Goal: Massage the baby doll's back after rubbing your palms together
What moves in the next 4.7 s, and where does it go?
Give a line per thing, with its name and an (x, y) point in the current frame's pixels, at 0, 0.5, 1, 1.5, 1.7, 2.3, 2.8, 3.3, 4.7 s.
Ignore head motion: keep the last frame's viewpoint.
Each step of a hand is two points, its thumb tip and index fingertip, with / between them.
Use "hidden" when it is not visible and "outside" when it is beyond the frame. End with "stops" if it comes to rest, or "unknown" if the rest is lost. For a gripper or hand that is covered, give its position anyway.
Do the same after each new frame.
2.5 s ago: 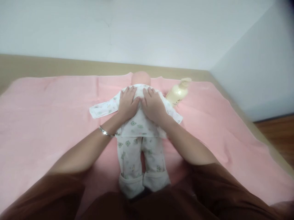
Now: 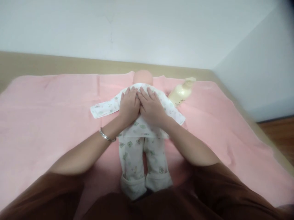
left hand: (136, 96)/(138, 89) (140, 100)/(138, 90) (142, 101)/(140, 92) (138, 96)/(137, 89) (142, 101)/(142, 93) (140, 97)/(137, 88) stops
right hand: (140, 105)/(136, 93) (146, 96)/(147, 88) (146, 94)/(147, 86) (143, 100)/(143, 92) (146, 94)/(147, 89) (145, 96)/(146, 90) (144, 101)/(145, 90) (147, 96)/(145, 88) (147, 94)/(148, 87)

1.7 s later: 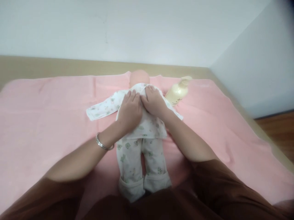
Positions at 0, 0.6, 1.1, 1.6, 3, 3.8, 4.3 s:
left hand: (139, 102)/(139, 93) (137, 97)/(134, 89) (136, 99)/(134, 88) (136, 99)/(134, 94) (135, 98)/(134, 90) (135, 97)/(135, 89) (140, 102)/(140, 93)
right hand: (143, 95)/(144, 89) (142, 97)/(143, 90) (141, 101)/(142, 90) (144, 97)/(141, 89) (144, 95)/(145, 87) (140, 101)/(142, 90) (144, 94)/(145, 86)

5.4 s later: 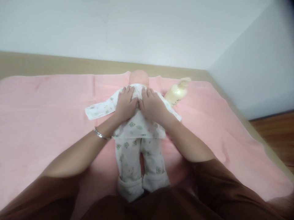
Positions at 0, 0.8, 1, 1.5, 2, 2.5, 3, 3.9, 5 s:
right hand: (140, 100)/(143, 89) (138, 104)/(140, 92) (138, 100)/(138, 92) (142, 95)/(141, 87) (141, 100)/(131, 91) (142, 99)/(136, 87) (140, 100)/(136, 89) (142, 98)/(146, 86) (164, 95)/(155, 93)

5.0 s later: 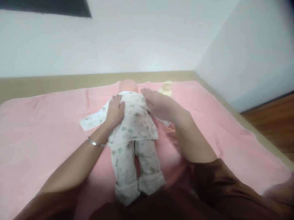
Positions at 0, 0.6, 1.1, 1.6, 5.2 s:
left hand: (123, 101)/(121, 95) (158, 75)/(167, 76) (143, 78)/(156, 86) (96, 78)/(118, 73) (134, 90)/(146, 84)
right hand: (148, 100)/(141, 99) (167, 67)/(166, 63) (158, 77)/(156, 85) (154, 78)/(158, 84) (148, 75)/(146, 53)

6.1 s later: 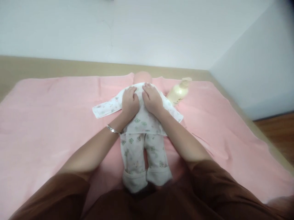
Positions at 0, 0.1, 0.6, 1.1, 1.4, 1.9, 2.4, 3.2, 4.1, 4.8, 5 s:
left hand: (134, 95)/(138, 89) (135, 95)/(138, 90) (135, 95)/(138, 90) (134, 95)/(137, 89) (134, 95)/(137, 89) (134, 95)/(137, 89) (135, 94)/(137, 88) (136, 95)/(139, 89) (137, 93)/(138, 90) (142, 99)/(139, 91) (137, 95)/(136, 87)
right hand: (144, 93)/(141, 88) (145, 95)/(143, 88) (145, 93)/(142, 88) (143, 96)/(138, 90) (143, 97)/(143, 88) (144, 93)/(143, 85) (141, 96)/(142, 87) (141, 102)/(144, 91) (143, 97)/(142, 89) (145, 95)/(147, 86) (142, 101)/(144, 91)

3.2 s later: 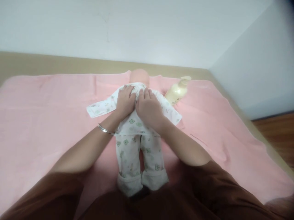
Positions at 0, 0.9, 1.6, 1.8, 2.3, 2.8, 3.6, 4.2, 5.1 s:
left hand: (132, 94)/(136, 87) (133, 92)/(135, 89) (138, 98)/(136, 90) (133, 94)/(132, 86) (139, 100)/(137, 90) (133, 96)/(132, 86) (135, 98)/(136, 89) stops
right hand: (138, 101)/(141, 90) (140, 97)/(139, 88) (142, 94)/(145, 85) (139, 101)/(141, 90) (142, 93)/(145, 84) (139, 102)/(139, 92) (140, 98)/(142, 87) (144, 92)/(145, 84) (144, 94)/(145, 86)

